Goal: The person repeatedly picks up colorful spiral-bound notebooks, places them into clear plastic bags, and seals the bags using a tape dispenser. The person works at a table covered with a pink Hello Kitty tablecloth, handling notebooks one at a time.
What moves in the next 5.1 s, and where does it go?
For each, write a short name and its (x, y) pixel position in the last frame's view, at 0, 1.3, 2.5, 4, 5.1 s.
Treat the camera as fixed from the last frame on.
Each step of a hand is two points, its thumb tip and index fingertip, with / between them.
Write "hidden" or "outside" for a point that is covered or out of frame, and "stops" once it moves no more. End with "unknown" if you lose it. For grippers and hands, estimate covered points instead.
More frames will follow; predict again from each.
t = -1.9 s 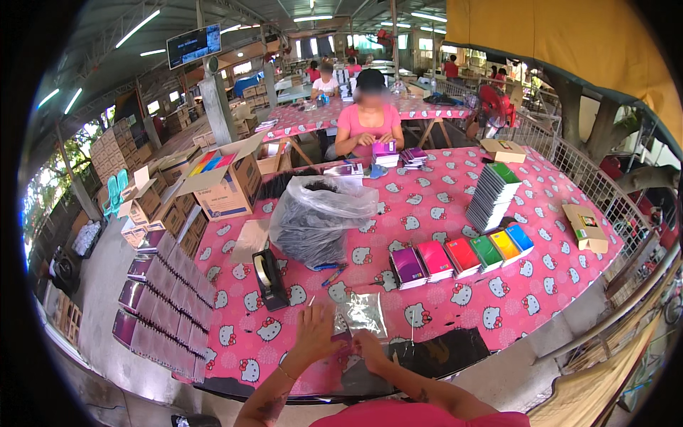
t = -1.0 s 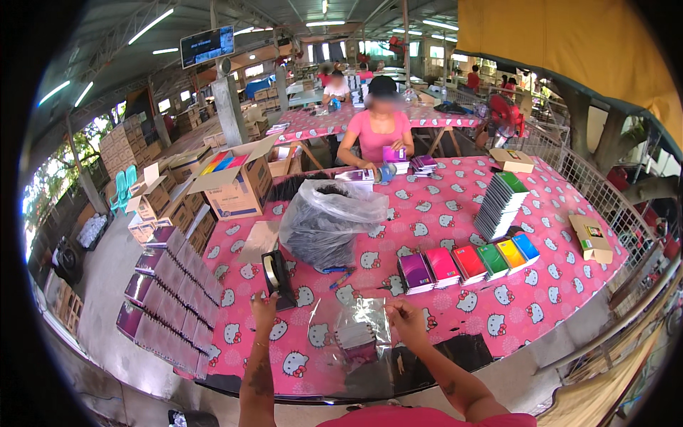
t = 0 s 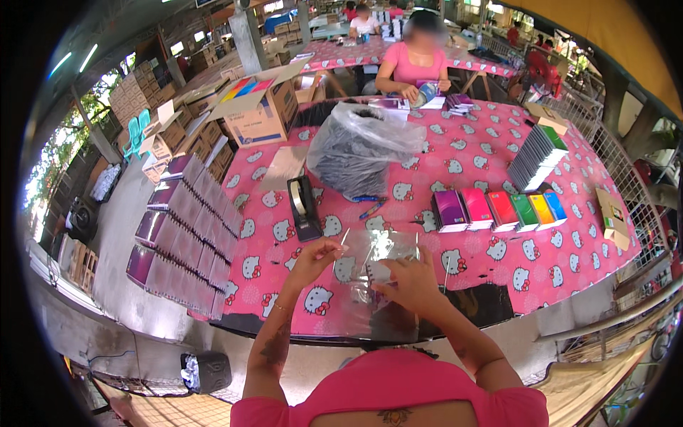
plastic-wrapped purple notebook pack: (382, 282) (387, 281) (387, 280) (387, 279) (332, 283)
left hand: (339, 253)/(341, 249) (391, 261)/(389, 234) (378, 286)/(380, 268) (307, 239)/(304, 238) (329, 276)/(314, 247)
right hand: (376, 287)/(384, 269) (391, 296)/(384, 277) (390, 281)/(385, 264) (390, 268)/(390, 249) (401, 285)/(404, 264)

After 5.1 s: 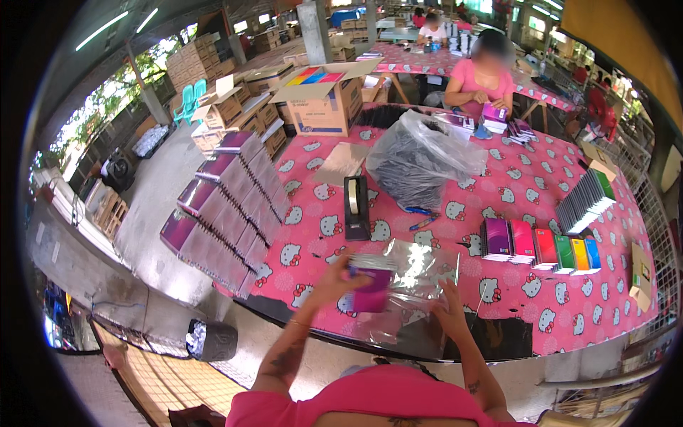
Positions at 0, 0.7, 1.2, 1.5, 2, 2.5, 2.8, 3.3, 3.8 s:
plastic-wrapped purple notebook pack: (371, 289) (300, 254) stops
stack of assorted spiral notebooks: hidden hidden hidden hidden (539, 304) (541, 304) (545, 304) (552, 301) (566, 300)
blue spiral notebook: (592, 253) (592, 253) (599, 253) (566, 300) (562, 299) (562, 299) (562, 295) stops
yellow spiral notebook: (579, 254) (579, 254) (596, 241) (623, 267) (645, 276) (645, 276) (645, 276) hidden hidden
green spiral notebook: (565, 252) (565, 252) (565, 252) (565, 252) (566, 262) (558, 301) (558, 301) (558, 301) hidden
red spiral notebook: (545, 247) (545, 247) (545, 247) (545, 247) (541, 241) (532, 306) (529, 304) (529, 304) hidden
pink spiral notebook: (522, 239) (522, 239) (522, 239) (522, 239) (522, 239) (522, 239) (518, 232) (533, 231) (552, 303)
left hand: (369, 281)/(359, 250) (430, 249)/(424, 229) (573, 268)/(582, 256) (576, 270)/(576, 263) (534, 261)/(540, 249) (542, 280)/(545, 268) (517, 260)/(526, 249) (528, 246)/(534, 238) (542, 303)/(542, 288)
right hand: (434, 303)/(441, 282) (558, 290)/(569, 275) (593, 277)/(595, 270) (554, 316)/(553, 311) (554, 288)/(557, 278) (562, 282)/(562, 274) (551, 293)/(551, 286) (553, 304)/(554, 298) (563, 275)/(568, 264)

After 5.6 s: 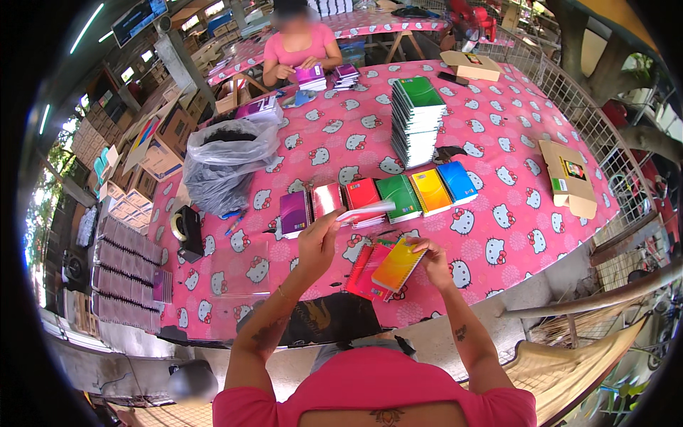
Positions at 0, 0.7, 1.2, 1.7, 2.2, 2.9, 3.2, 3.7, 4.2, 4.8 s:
stack of assorted spiral notebooks: (381, 271) (382, 276) (381, 269) (382, 268) (384, 267) (295, 315) (223, 305) (229, 305) (224, 307) (224, 284)
yellow spiral notebook: (398, 264) (392, 273) (403, 262) (402, 259) (412, 250) hidden hidden hidden hidden hidden
red spiral notebook: (365, 210) (387, 227) (377, 255) (377, 255) hidden hidden hidden hidden hidden hidden
purple spiral notebook: (293, 211) (293, 211) (295, 211) (295, 207) (381, 260) hidden hidden hidden hidden hidden
left hand: (335, 221)/(339, 208) (365, 254)/(376, 243) (297, 214)/(283, 210) (306, 224)/(304, 208) (376, 266)/(369, 245) (298, 321)/(301, 306) (254, 317)/(239, 289) (255, 312)/(241, 284) (241, 317)/(217, 280) (219, 274)/(219, 274)
right hand: (418, 256)/(414, 252) (418, 262)/(408, 252) (421, 263)/(425, 247) (402, 266)/(425, 245) (403, 266)/(416, 257) (317, 285)/(315, 280) (254, 313)/(261, 272) (243, 314)/(252, 280) (252, 319)/(257, 286) (285, 306)/(281, 267)

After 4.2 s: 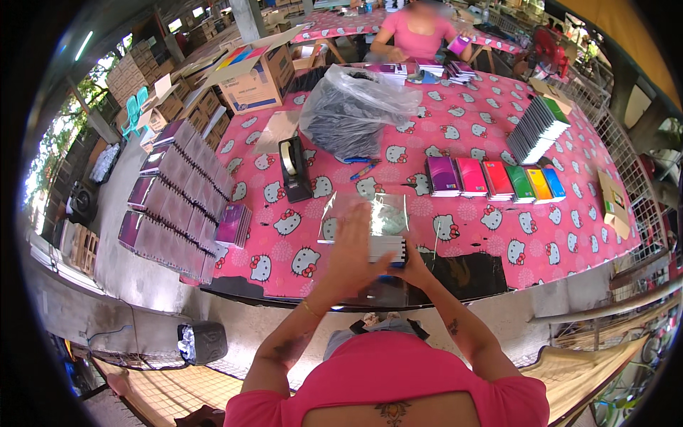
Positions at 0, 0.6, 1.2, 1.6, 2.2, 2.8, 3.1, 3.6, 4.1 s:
stack of assorted spiral notebooks: (384, 251) (362, 229) (381, 236) (379, 238) stops
left hand: (389, 266)/(372, 219) (352, 218)/(335, 220) (372, 225)/(352, 239) (358, 229)/(348, 236) (351, 268)/(340, 262) (343, 239)/(341, 234) (355, 205)/(355, 204) (365, 205)/(366, 200) (370, 206)/(371, 199)
right hand: (382, 274)/(391, 238) (404, 266)/(405, 226) (407, 263)/(407, 229) (401, 234)/(399, 231) (409, 269)/(407, 261) (394, 251)/(394, 237) (368, 270)/(367, 248) stops

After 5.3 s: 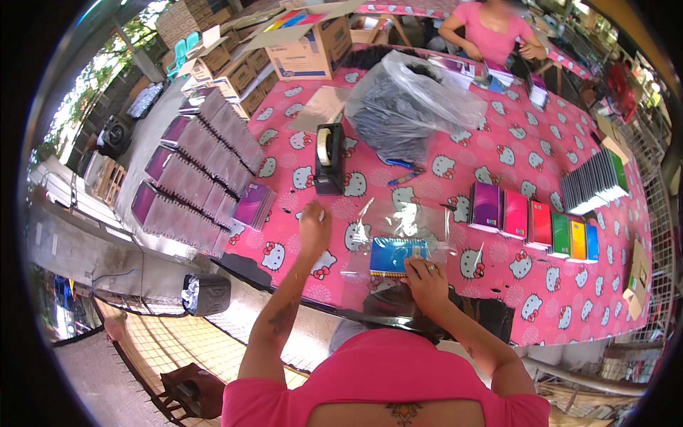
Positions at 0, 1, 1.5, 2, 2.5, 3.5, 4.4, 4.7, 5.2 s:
stack of assorted spiral notebooks: (397, 257) (396, 257) (395, 255) (396, 243) (399, 247) stops
left hand: (332, 213)/(328, 207) (375, 236)/(374, 241) (393, 273)/(379, 265) (372, 244)/(376, 231) (319, 171)/(318, 171) (373, 238)/(382, 233) (390, 245)/(394, 226) (388, 260)/(394, 246) (401, 232)/(394, 228)
right hand: (404, 281)/(408, 262) (403, 280)/(407, 265) (399, 275)/(405, 257) (438, 200)/(418, 217) (404, 262)/(405, 246) (408, 262)/(429, 235) (404, 245)/(404, 225) (404, 261)/(402, 246) (404, 252)/(408, 230)

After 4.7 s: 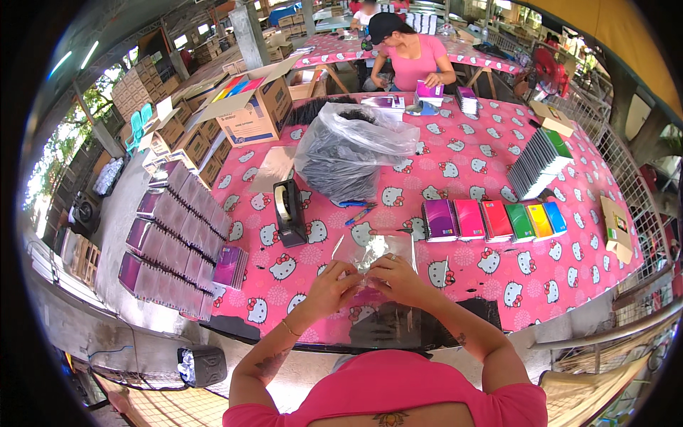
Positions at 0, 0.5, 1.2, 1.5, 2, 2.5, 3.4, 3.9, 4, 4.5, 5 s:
stack of assorted spiral notebooks: (366, 283) (366, 278) (365, 276) (366, 274) (367, 278) (368, 274) (381, 274) (370, 277) stops
clear plastic wrapping sheet: (366, 278) (366, 273) (365, 272) (366, 270) (369, 272) (370, 268) (380, 269) (360, 277) stops
left hand: (359, 288)/(361, 275) (365, 262)/(358, 260) (282, 225)/(281, 226) (283, 229)/(283, 230) (360, 262)/(357, 256) (366, 255)/(358, 236) (354, 265)/(352, 251) (286, 223)/(287, 224) (286, 228)/(287, 227) (287, 236)/(288, 237) (320, 256)/(322, 249)
right hand: (374, 286)/(368, 273) (372, 278)/(370, 258) (372, 269)/(377, 250) (372, 269)/(377, 251) (371, 269)/(377, 250) (375, 265)/(381, 248) (391, 268)/(388, 252) (364, 284)/(364, 265) stops

